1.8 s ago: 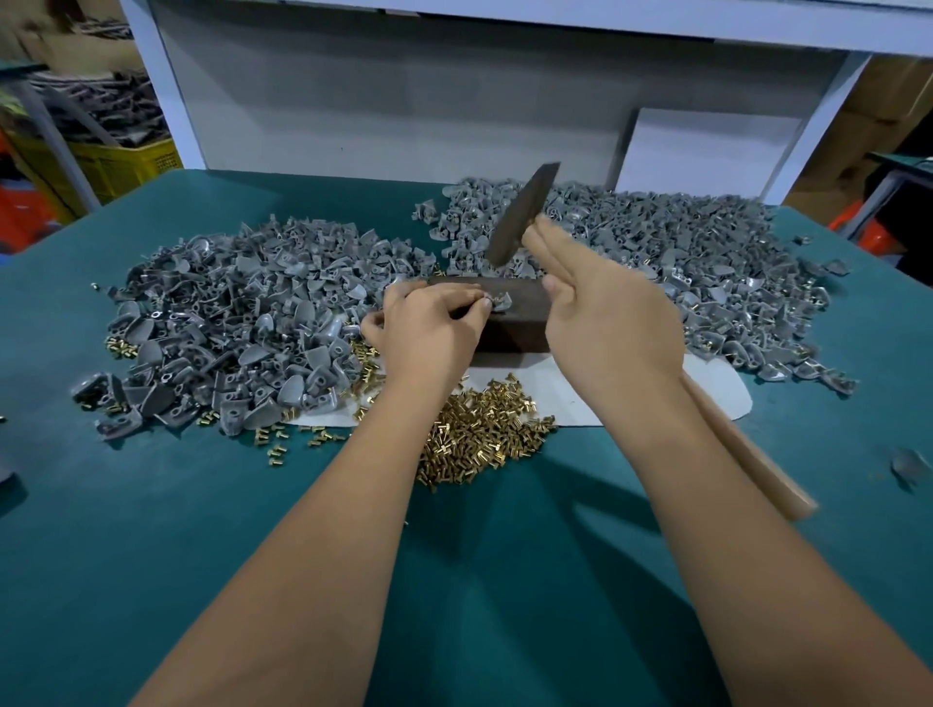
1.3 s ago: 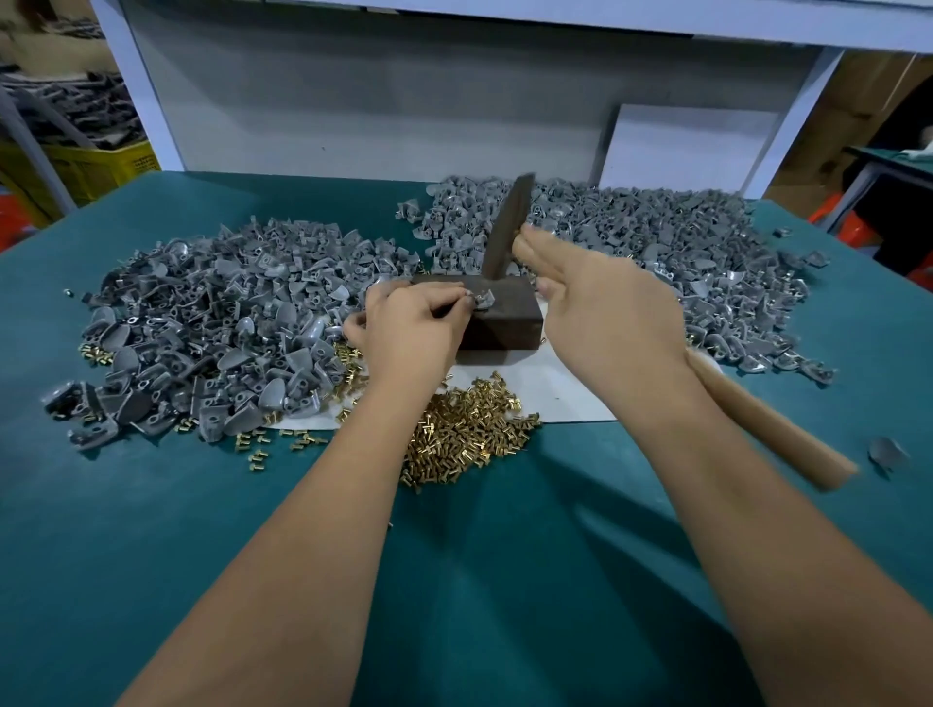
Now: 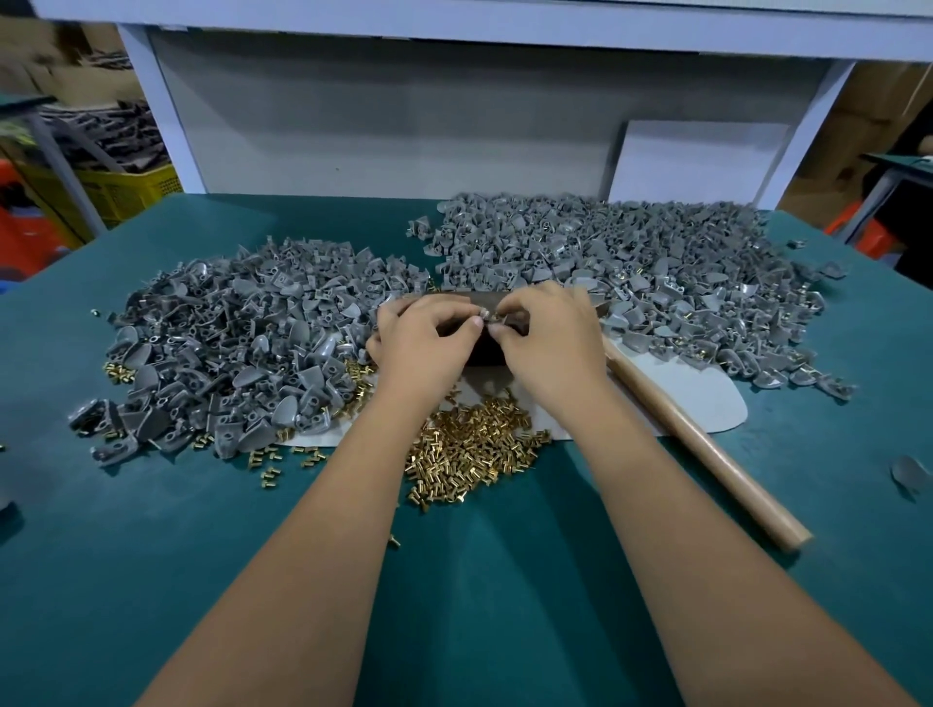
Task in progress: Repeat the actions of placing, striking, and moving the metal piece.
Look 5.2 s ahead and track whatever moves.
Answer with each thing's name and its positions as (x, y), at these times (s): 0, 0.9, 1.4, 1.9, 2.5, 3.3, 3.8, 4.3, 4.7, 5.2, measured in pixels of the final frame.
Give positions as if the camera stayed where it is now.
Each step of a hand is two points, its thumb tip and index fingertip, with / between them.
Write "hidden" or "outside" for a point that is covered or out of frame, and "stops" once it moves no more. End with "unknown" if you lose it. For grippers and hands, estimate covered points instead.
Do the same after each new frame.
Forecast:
left hand: (477, 309)/(489, 307) (368, 348)/(394, 332) (365, 330)/(394, 314) (396, 307)/(409, 281) (456, 314)/(476, 297) (479, 309)/(481, 296) (474, 302)/(480, 296) (463, 309)/(466, 305) (466, 310)/(474, 310) (472, 309)/(475, 308)
right hand: (491, 313)/(494, 305) (438, 376)/(423, 362) (398, 407)/(394, 405) (435, 366)/(442, 362) (515, 308)/(499, 294) (487, 308)/(484, 275) (484, 304)/(480, 297) (486, 308)/(484, 311) stops

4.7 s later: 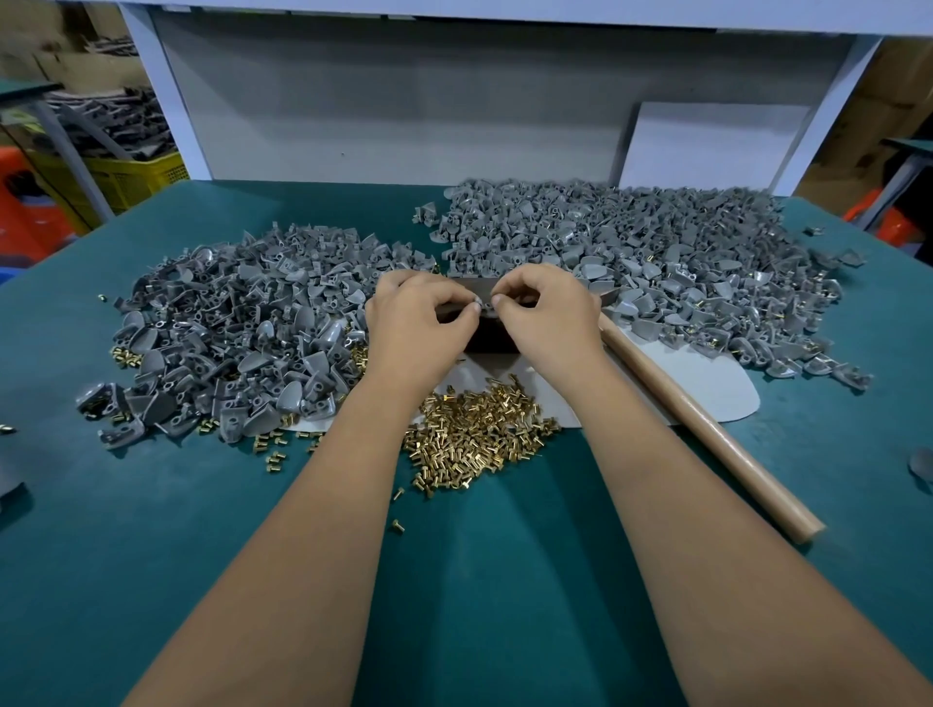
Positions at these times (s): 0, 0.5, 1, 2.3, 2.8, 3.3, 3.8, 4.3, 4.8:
hammer with wooden handle: (685, 408) (685, 408) (685, 408) (685, 408) (685, 408) (685, 408) (685, 408) (673, 393) (681, 335)
right hand: (495, 294)/(492, 301) (493, 295)/(488, 303) (497, 298)/(489, 306) (497, 290)/(491, 300) (493, 293)/(486, 301) (486, 292)/(486, 301) (513, 276)/(496, 286) (596, 308)/(617, 299) (616, 287)/(635, 266)

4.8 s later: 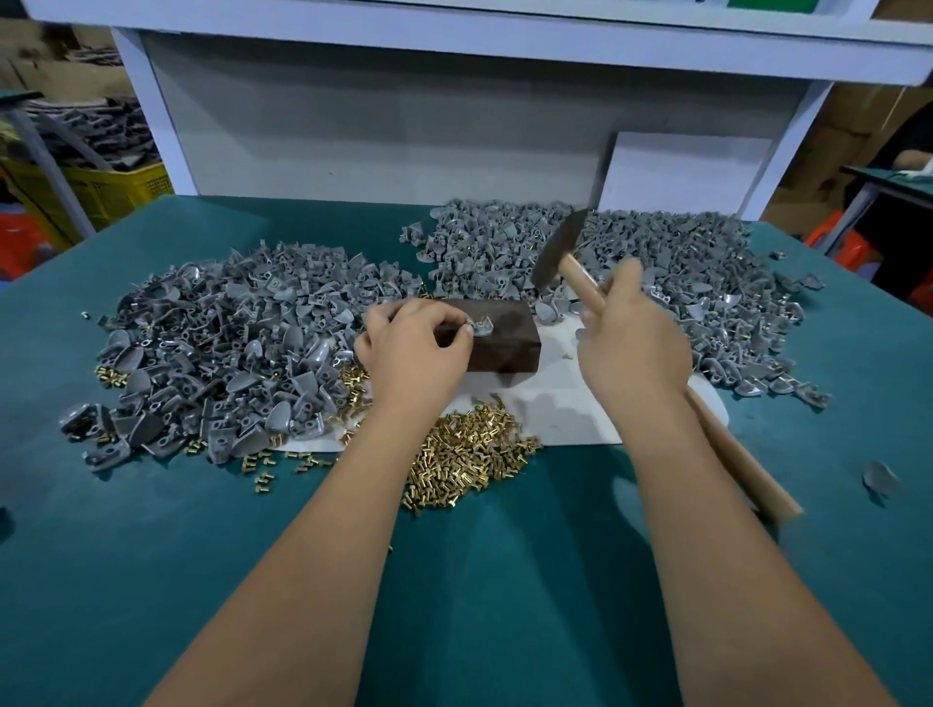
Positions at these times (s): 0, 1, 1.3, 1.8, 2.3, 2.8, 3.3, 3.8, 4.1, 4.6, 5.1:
hammer with wooden handle: (653, 361) (629, 368) (631, 357) (631, 370) (632, 354) (639, 357) (646, 403) (654, 425) stops
small grey metal hook piece: hidden hidden hidden hidden hidden hidden hidden hidden hidden (374, 318) (420, 324)
left hand: (466, 319)/(470, 321) (467, 317)/(469, 318) (466, 318)/(467, 317) (468, 317)/(470, 321) (467, 317)/(471, 322) (466, 316)/(470, 322) (464, 317)/(471, 323) (469, 318)/(477, 324) (459, 318)/(476, 320) (361, 342)/(381, 298) (352, 341)/(379, 322)
right hand: (595, 311)/(612, 291) (531, 312)/(503, 255) (528, 308)/(495, 255) (537, 303)/(506, 248) (545, 286)/(524, 228) (580, 284)/(567, 248) (584, 342)/(585, 343) (484, 331)/(492, 313) (583, 291)/(649, 252) (412, 376)/(413, 373) (398, 404)/(397, 397)

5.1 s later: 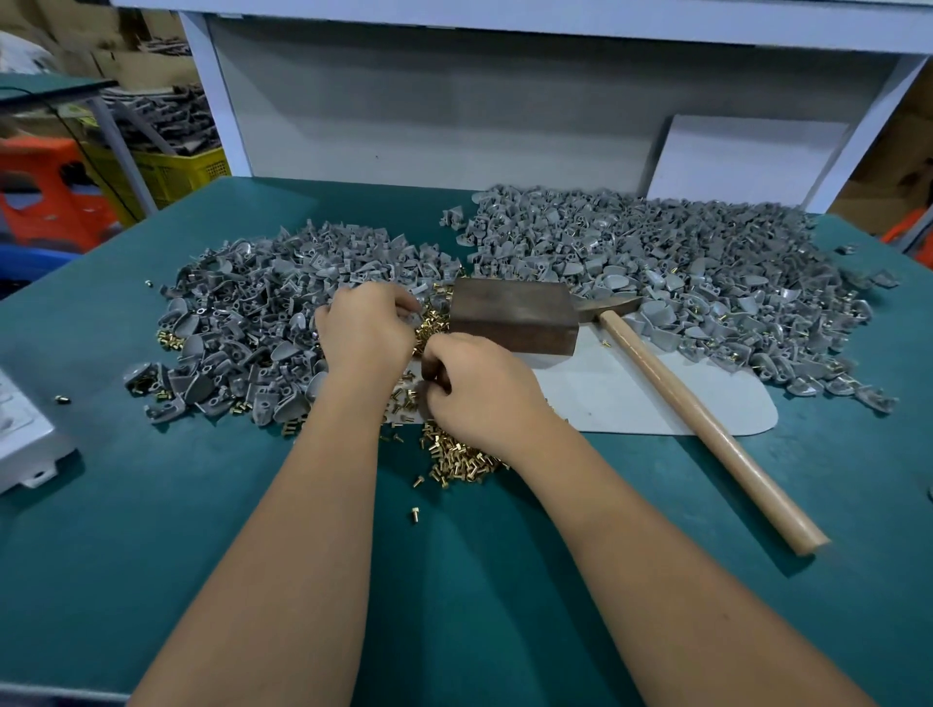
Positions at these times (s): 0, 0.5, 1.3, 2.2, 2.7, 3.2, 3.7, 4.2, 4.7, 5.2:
small grey metal hook piece: (457, 303) (507, 311) stops
left hand: (391, 318)/(418, 300) (497, 313)/(509, 287) (499, 307)/(503, 306) stops
right hand: (433, 380)/(431, 374) (541, 299)/(539, 279) (553, 300)/(543, 296) (519, 306)/(508, 307) (516, 304)/(508, 309) (516, 310)/(507, 311) (514, 305)/(507, 312) (514, 307)/(507, 313) (512, 304)/(510, 314) (520, 301)/(515, 313)

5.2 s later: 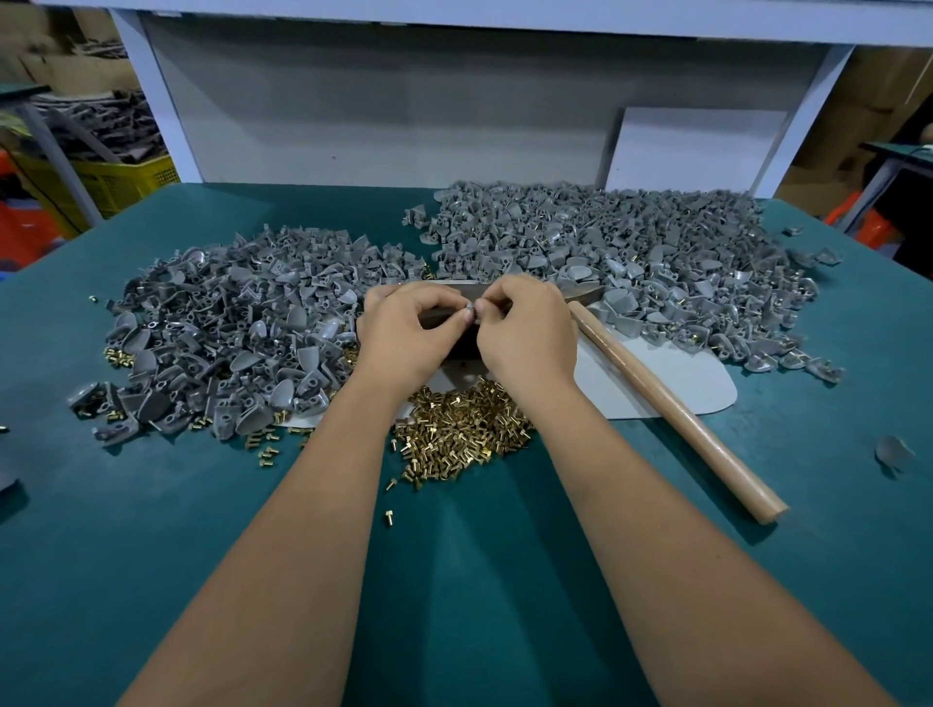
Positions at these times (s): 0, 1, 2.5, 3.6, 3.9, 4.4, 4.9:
hammer with wooden handle: (657, 398) (657, 398) (658, 396) (630, 328) (614, 321) stops
left hand: (467, 307)/(470, 302) (468, 307)/(471, 302) (466, 305)/(469, 305) (455, 291)/(461, 286) (453, 292)/(453, 283) stops
right hand: (484, 296)/(480, 308) (483, 300)/(472, 301) (566, 291)/(562, 277) (575, 283)/(583, 286) (554, 275)/(541, 225) (544, 284)/(518, 225) (548, 282)/(524, 223)

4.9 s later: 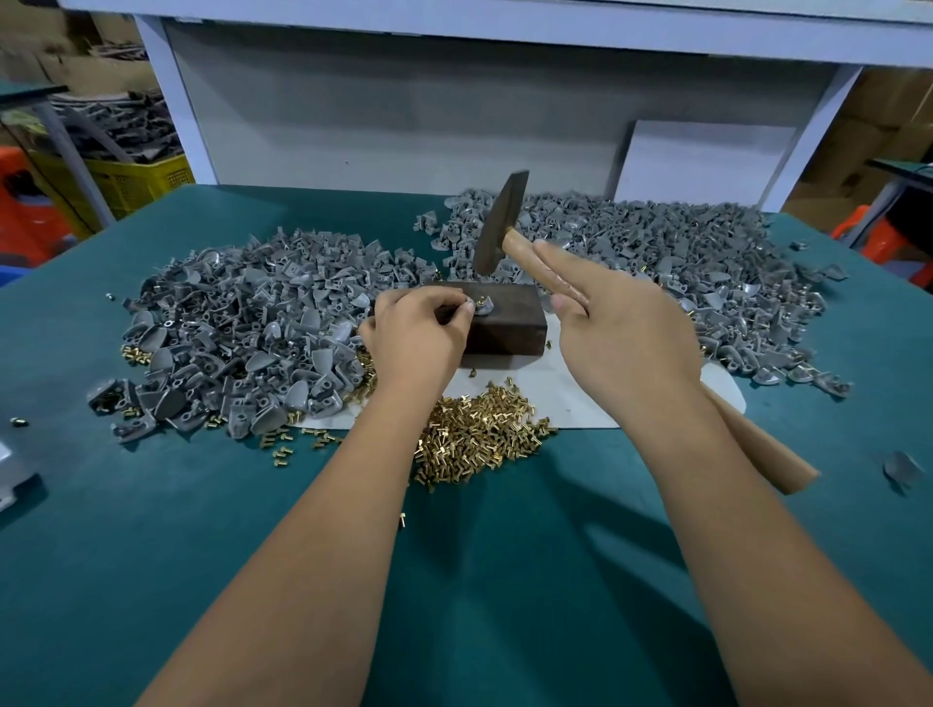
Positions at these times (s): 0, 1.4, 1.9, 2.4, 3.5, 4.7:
hammer with wooden handle: (630, 332) (639, 315) (632, 355) (633, 324) (658, 383) (660, 404)
left hand: (465, 297)/(467, 294) (467, 296)/(464, 294) (467, 297)/(468, 294) (467, 296)/(462, 291) (466, 297)/(476, 302) (422, 311)/(446, 268)
right hand: (562, 291)/(541, 233) (575, 263)/(555, 189) (556, 310)/(521, 244) (564, 277)/(534, 205) (606, 336)/(610, 338) (474, 311)/(460, 297)

